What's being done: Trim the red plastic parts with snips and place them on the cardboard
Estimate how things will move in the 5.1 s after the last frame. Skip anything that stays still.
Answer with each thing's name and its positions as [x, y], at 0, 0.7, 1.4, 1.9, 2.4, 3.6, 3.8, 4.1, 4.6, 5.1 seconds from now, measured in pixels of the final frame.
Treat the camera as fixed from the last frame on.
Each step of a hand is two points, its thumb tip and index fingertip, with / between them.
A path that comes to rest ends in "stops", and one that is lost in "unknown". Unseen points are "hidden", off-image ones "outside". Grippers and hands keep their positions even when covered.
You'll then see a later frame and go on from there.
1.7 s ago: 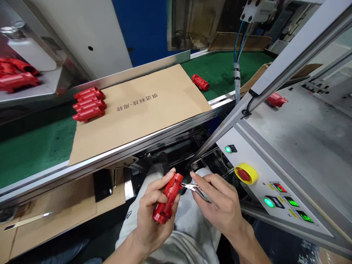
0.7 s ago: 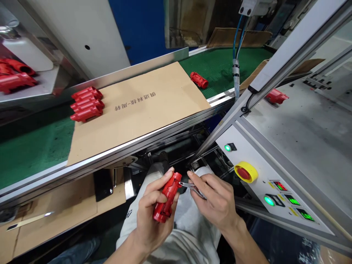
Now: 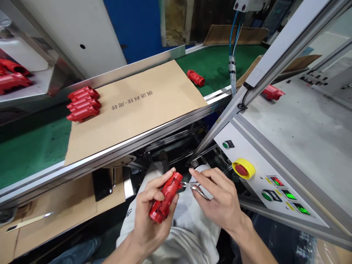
metal snips: [195, 188] [196, 190] [198, 194] [198, 192] [199, 192] [199, 195] [199, 194] [200, 193] [219, 186] [194, 192]
red plastic tube part: [167, 197] [167, 201] [168, 204] [169, 202] [171, 201] [171, 205] [171, 204] [170, 203] [169, 193] [159, 196]
left hand: [174, 194]/[164, 198] [174, 196]/[166, 206] [175, 199]/[167, 207] [175, 198]/[168, 205] [176, 197]/[170, 203] [178, 198]/[168, 206] [176, 200]/[168, 206] [176, 200]/[169, 205] [174, 196]/[165, 192] [166, 199]/[169, 193]
right hand: [197, 185]/[191, 171] [199, 187]/[193, 174] [200, 190]/[192, 176] [200, 188]/[192, 175] [201, 188]/[195, 175] [202, 190]/[197, 177] [203, 188]/[196, 177] [204, 188]/[196, 177] [202, 188]/[198, 181] [189, 196]/[183, 184]

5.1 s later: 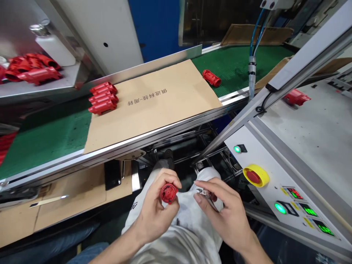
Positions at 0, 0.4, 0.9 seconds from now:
metal snips: [204, 193] [202, 193] [197, 194]
red plastic tube part: [169, 193] [178, 197] [178, 196]
left hand: [175, 197]/[179, 191] [183, 200]/[184, 199] [183, 194]/[183, 196]
right hand: [199, 196]/[194, 184] [189, 198]/[184, 192] [187, 193]/[181, 191]

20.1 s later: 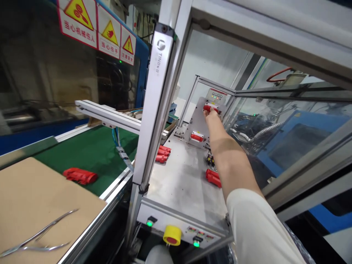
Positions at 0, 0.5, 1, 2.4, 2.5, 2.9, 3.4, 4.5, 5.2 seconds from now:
metal snips: [40, 238] [40, 238] [40, 238] [40, 238] [40, 238] [40, 238] [21, 256] hidden hidden
red plastic tube part: [80, 176] [80, 176] [80, 176] [80, 176] [86, 175] outside hidden hidden hidden
right hand: [210, 104]/[209, 106] [207, 98]/[205, 100] [198, 129]/[190, 132] unknown

